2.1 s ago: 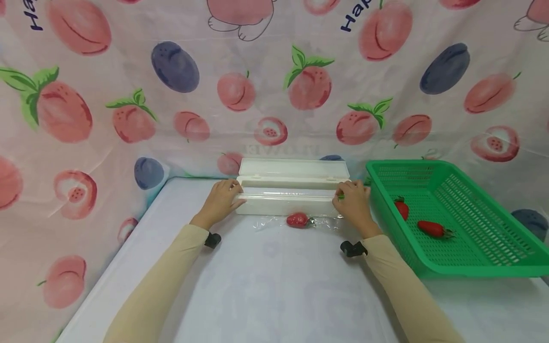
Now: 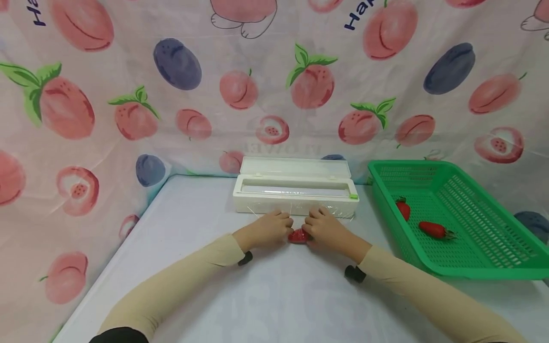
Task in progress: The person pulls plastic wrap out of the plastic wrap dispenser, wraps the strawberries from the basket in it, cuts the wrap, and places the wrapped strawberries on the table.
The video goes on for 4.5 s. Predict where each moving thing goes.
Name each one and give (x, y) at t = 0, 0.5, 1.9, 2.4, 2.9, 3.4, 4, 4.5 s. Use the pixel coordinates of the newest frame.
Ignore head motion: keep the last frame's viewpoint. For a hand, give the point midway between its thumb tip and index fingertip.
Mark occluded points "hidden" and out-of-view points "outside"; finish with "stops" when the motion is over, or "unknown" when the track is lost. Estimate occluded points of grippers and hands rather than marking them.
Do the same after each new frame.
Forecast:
left hand: (289, 235) (295, 245) (295, 240) (296, 236) (294, 233) (294, 233) (296, 234) (290, 230)

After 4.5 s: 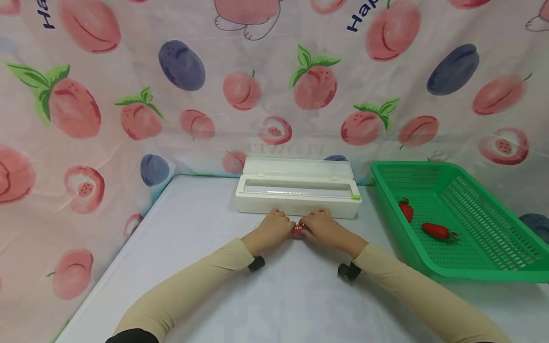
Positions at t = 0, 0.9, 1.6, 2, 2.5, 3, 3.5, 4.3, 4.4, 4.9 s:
left hand: (292, 230) (293, 228) (283, 234) (288, 233) (288, 232) (288, 233) (282, 236) (296, 234) stops
right hand: (302, 229) (309, 235) (321, 237) (318, 231) (316, 236) (307, 233) stops

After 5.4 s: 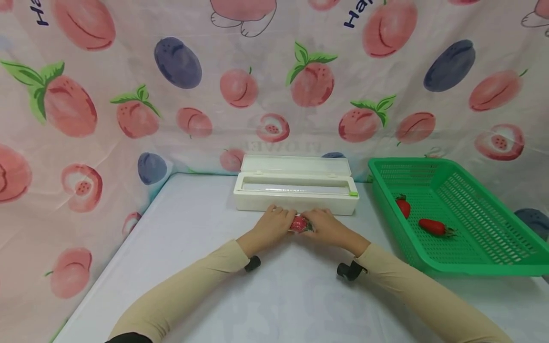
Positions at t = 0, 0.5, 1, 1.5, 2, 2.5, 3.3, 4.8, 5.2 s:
strawberry in plastic wrap: (299, 224) (294, 224) (287, 224) (261, 220) (220, 212) (197, 219) (184, 222) stops
left hand: (294, 223) (286, 223) (282, 225) (253, 223) (217, 215) (194, 222) (181, 225) (264, 185) (275, 193)
right hand: (301, 228) (305, 228) (293, 221) (270, 220) (237, 213) (208, 217) (192, 218) (303, 183) (328, 191)

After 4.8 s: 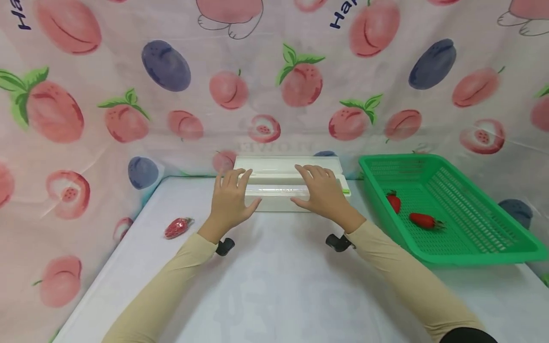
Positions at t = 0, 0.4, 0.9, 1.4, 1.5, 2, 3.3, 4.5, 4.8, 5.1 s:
clear plastic wrap sheet: hidden hidden hidden hidden hidden (294, 188) (291, 184) (290, 181) (291, 179) (291, 176)
left hand: (256, 185) (267, 193) (262, 197) (263, 195) (263, 194) (266, 192) (253, 181) (248, 172) (247, 169) (246, 165)
right hand: (295, 183) (319, 190) (323, 197) (321, 197) (320, 196) (322, 194) (329, 184) (334, 171) (335, 168) (336, 164)

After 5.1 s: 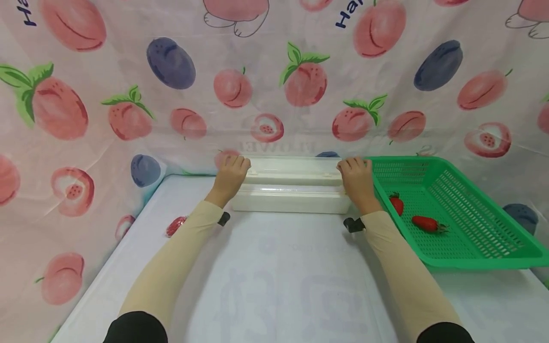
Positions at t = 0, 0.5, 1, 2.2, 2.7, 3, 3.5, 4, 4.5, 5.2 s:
clear plastic wrap sheet: (294, 176) (295, 174) (295, 173) (296, 169) (296, 169) (296, 170) (294, 205) (293, 228) stops
left hand: (249, 164) (247, 158) (246, 156) (242, 149) (240, 150) (238, 153) (243, 225) (244, 257) (246, 258) (258, 246)
right hand: (340, 165) (342, 160) (345, 156) (352, 148) (355, 148) (357, 149) (357, 201) (347, 249) (343, 258) (332, 250)

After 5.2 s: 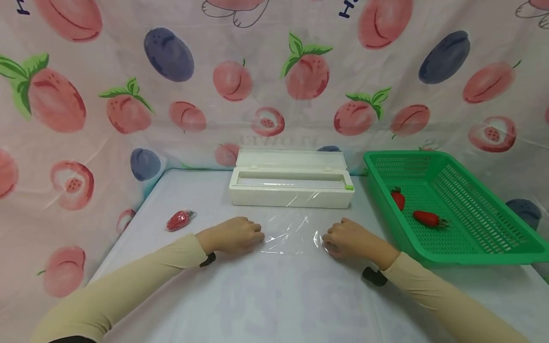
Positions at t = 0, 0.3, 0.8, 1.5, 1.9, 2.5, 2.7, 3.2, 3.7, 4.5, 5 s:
red strawberry: (398, 199) (398, 199) (398, 199) (398, 199) (398, 199) (398, 199) (396, 199) hidden hidden (397, 191) (407, 180)
left hand: (258, 241) (252, 199) (239, 182) stops
right hand: (332, 245) (335, 218) (383, 170) (410, 182) (409, 188) (398, 194) (394, 195) (391, 195) (388, 195) (398, 190) (414, 179)

